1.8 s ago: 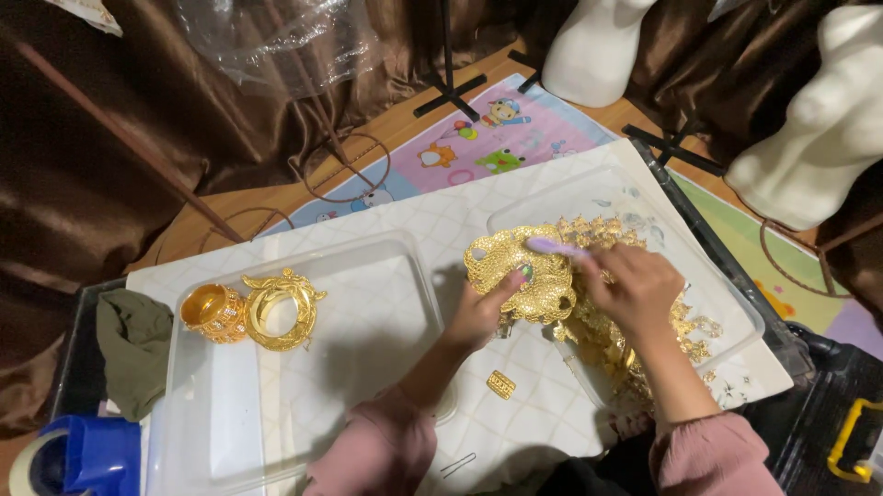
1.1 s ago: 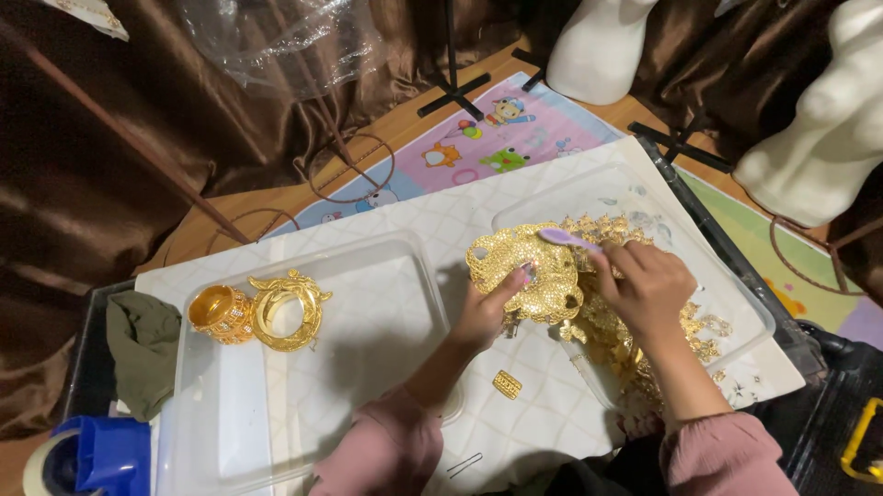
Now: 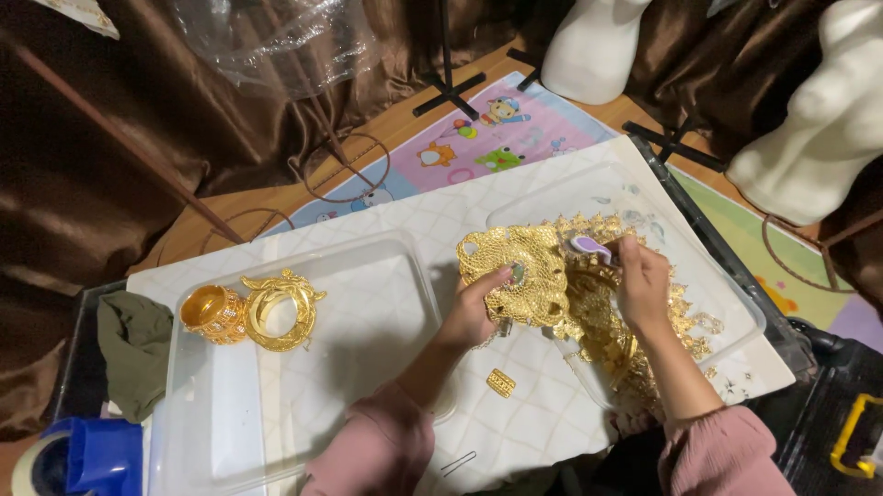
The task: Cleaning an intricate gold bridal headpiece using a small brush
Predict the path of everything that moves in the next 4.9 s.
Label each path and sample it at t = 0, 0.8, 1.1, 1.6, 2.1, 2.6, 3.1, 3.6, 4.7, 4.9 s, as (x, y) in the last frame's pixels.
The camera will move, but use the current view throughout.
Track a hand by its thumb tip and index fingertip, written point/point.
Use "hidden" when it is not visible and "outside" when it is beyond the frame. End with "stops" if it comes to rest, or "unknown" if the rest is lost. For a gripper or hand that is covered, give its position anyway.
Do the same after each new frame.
gold ornamental plate with central gem: (516, 274) (546, 233) (518, 256) (504, 255) (508, 258) (518, 262) (524, 262) (519, 261) (522, 266) (526, 271)
purple and white toothbrush: (606, 254) (601, 266) (570, 284) (594, 259) (589, 270) (599, 248) (591, 250) (579, 262) (597, 243) (587, 254)
left hand: (510, 273)/(506, 258) (516, 286)/(501, 317) (519, 221)/(506, 244) (492, 244)/(506, 247) (501, 252)/(509, 256) (515, 263)/(509, 249) (509, 273)/(500, 265) (518, 261)/(509, 251) (525, 264)/(508, 259) (534, 263)/(513, 260)
right hand: (628, 233)/(602, 257) (587, 240)/(586, 257) (559, 259)/(559, 270) (603, 228)/(605, 278) (607, 234)/(606, 284) (627, 218)/(619, 276) (612, 221)/(604, 270) (604, 232)/(598, 280) (628, 217)/(613, 269) (613, 225)/(601, 274)

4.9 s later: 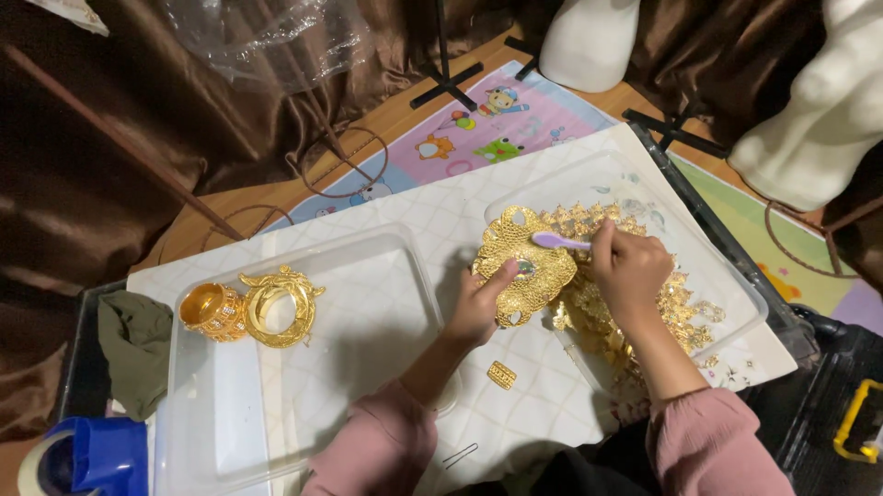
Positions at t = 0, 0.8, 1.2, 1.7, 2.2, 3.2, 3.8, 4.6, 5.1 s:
gold ornamental plate with central gem: (523, 265) (521, 268) (521, 264) (519, 263) (520, 260) (520, 222) (504, 247) stops
purple and white toothbrush: (585, 247) (579, 255) (583, 244) (569, 258) (592, 235) (575, 272) (585, 247) (596, 243) (592, 259)
left hand: (531, 257)/(510, 254) (524, 262)/(514, 254) (527, 255)/(508, 254) (531, 254)/(508, 256) (529, 253)/(506, 252) (513, 274)/(511, 289) (513, 262)/(507, 237) (509, 254)/(489, 240) (511, 254)/(471, 256)
right hand: (610, 217)/(599, 266) (597, 225)/(600, 275) (603, 215)/(597, 262) (595, 229)/(593, 277) (622, 212)/(604, 260) (555, 249)/(559, 251) (585, 231)/(573, 254) (625, 215)/(607, 256) (617, 223)/(607, 262)

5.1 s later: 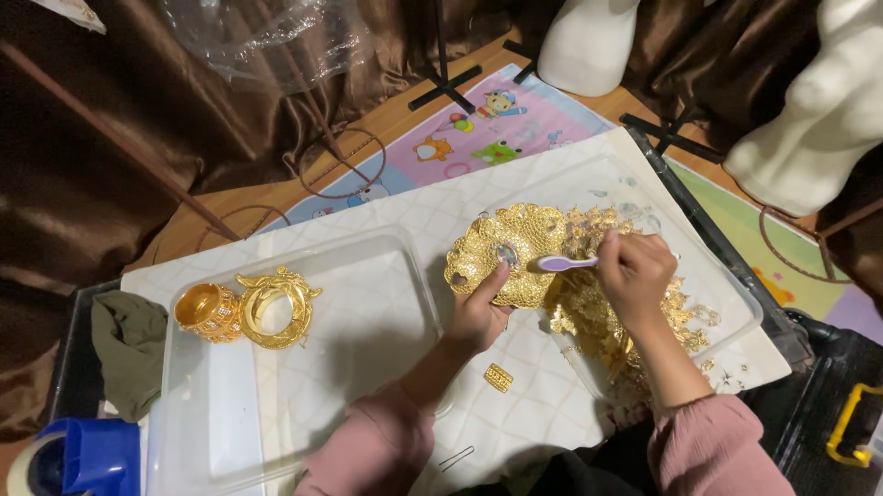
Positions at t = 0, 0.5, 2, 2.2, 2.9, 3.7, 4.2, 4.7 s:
gold ornamental plate with central gem: (506, 254) (507, 258) (513, 260) (511, 259) (508, 258) (488, 243) (491, 248) (492, 249)
purple and white toothbrush: (590, 262) (606, 240) (605, 246) (606, 249) (584, 257) (550, 246) (543, 257) (555, 252)
left hand: (510, 256)/(470, 259) (513, 258)/(470, 259) (521, 264)/(488, 262) (519, 261)/(484, 263) (516, 262)/(477, 265) (496, 255)/(484, 241) (501, 265)/(493, 246) (503, 256)/(466, 260)
right hand: (615, 226)/(605, 265) (632, 214)/(611, 254) (633, 222)/(628, 265) (632, 220)/(634, 265) (609, 229)/(603, 273) (569, 265)/(544, 238) (559, 275)/(529, 249) (572, 270)/(543, 243)

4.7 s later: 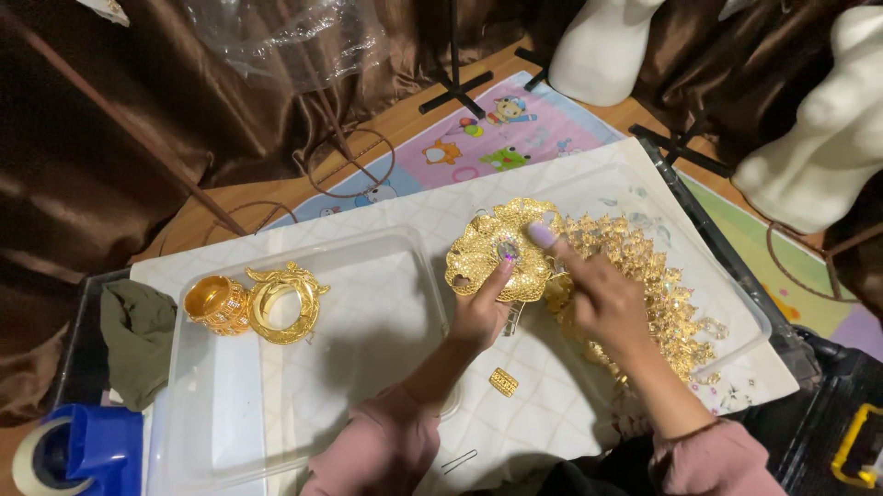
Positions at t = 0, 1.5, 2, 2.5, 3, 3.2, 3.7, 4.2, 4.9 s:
purple and white toothbrush: (567, 255) (584, 252) (580, 249) (584, 222) (578, 238) (568, 255) (572, 253) (572, 253) (568, 261)
left hand: (516, 256)/(477, 259) (521, 275)/(516, 246) (515, 269)/(510, 242) (514, 273)/(507, 255) (526, 265)/(507, 267) (525, 263)/(514, 263) (520, 274)/(514, 261) (513, 272)/(508, 262) (521, 283)/(523, 268)
right hand: (583, 273)/(555, 245) (592, 271)/(574, 237) (586, 269)/(571, 236) (586, 251)/(575, 213) (586, 262)/(569, 226) (584, 277)/(561, 248) (587, 274)/(563, 241) (593, 276)/(563, 240) (576, 280)/(558, 257)

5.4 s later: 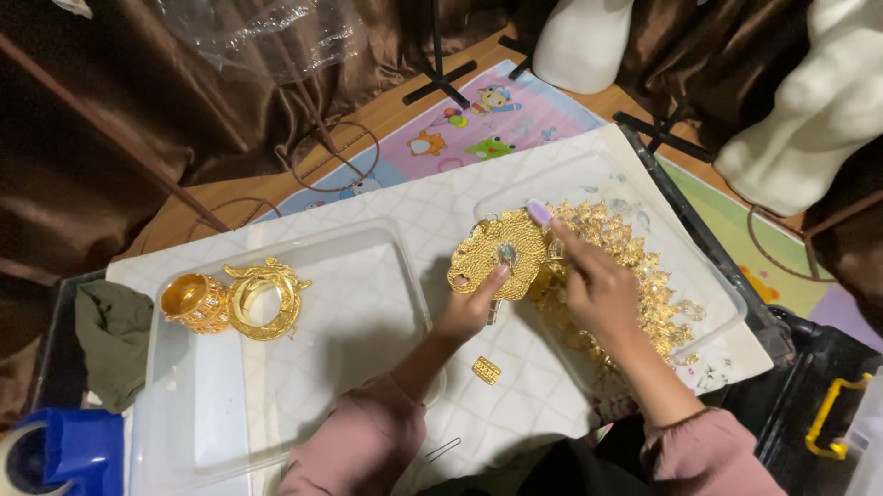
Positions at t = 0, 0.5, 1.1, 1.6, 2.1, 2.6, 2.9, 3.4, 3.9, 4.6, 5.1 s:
gold ornamental plate with central gem: (501, 254) (504, 259) (498, 253) (486, 247) (465, 245) (478, 245) (473, 247) (475, 244) (475, 249) (481, 249) (488, 264)
purple and white toothbrush: (560, 233) (551, 233) (537, 259) (586, 269) (565, 272) (541, 270) (520, 283) (548, 260) (560, 254) (548, 260) (538, 253)
left hand: (506, 279)/(506, 258) (510, 277)/(513, 255) (494, 278)/(494, 266) (501, 261)/(492, 243) (463, 265)/(473, 249) (479, 268)/(475, 252) (474, 266)/(468, 255) (474, 276)/(473, 255) (472, 266)/(480, 249) (485, 274)/(486, 266) (505, 279)/(501, 266)
right hand: (572, 261)/(546, 228) (564, 257)/(542, 223) (557, 278)/(527, 250) (596, 258)/(565, 240) (573, 266)/(545, 259) (540, 276)/(535, 265) (530, 292)/(526, 283) (551, 269)/(541, 261) (561, 259)/(553, 252) (549, 268)/(546, 263) (535, 263)/(535, 264)

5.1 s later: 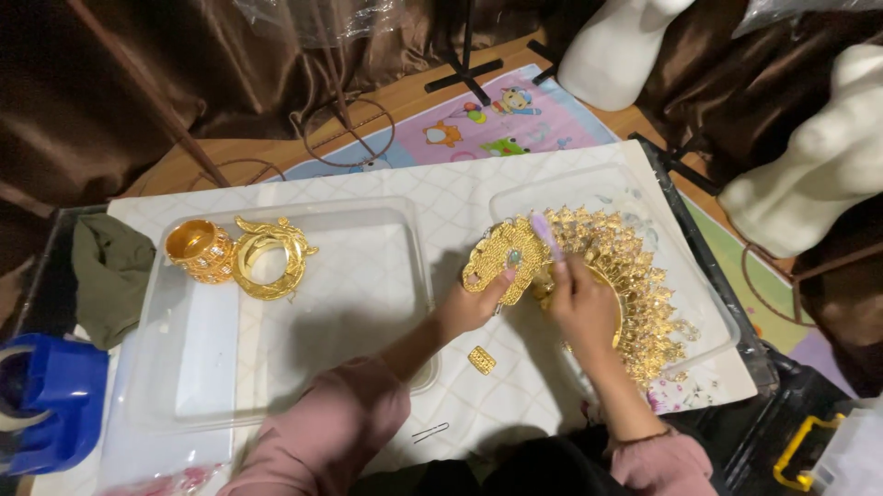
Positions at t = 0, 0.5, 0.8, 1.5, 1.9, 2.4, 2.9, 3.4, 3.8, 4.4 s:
gold ornamental plate with central gem: (508, 256) (515, 260) (507, 255) (503, 249) (499, 252) (501, 256) (503, 255) (497, 254) (496, 252) (511, 274)
left hand: (524, 274)/(520, 260) (521, 273)/(524, 275) (518, 271)/(515, 268) (514, 262)/(507, 254) (489, 244)/(489, 239) (495, 250)/(494, 238) (491, 252)/(490, 237) (494, 250)/(486, 229) (492, 248)/(484, 227) (501, 263)/(500, 261)
right hand: (554, 263)/(551, 264) (555, 258)/(551, 254) (549, 266)/(542, 271) (576, 256)/(573, 248) (561, 261)/(556, 256) (557, 274)/(556, 264) (557, 272)/(558, 270) (554, 278)/(557, 273) (555, 282)/(555, 272) (555, 257)/(545, 266)

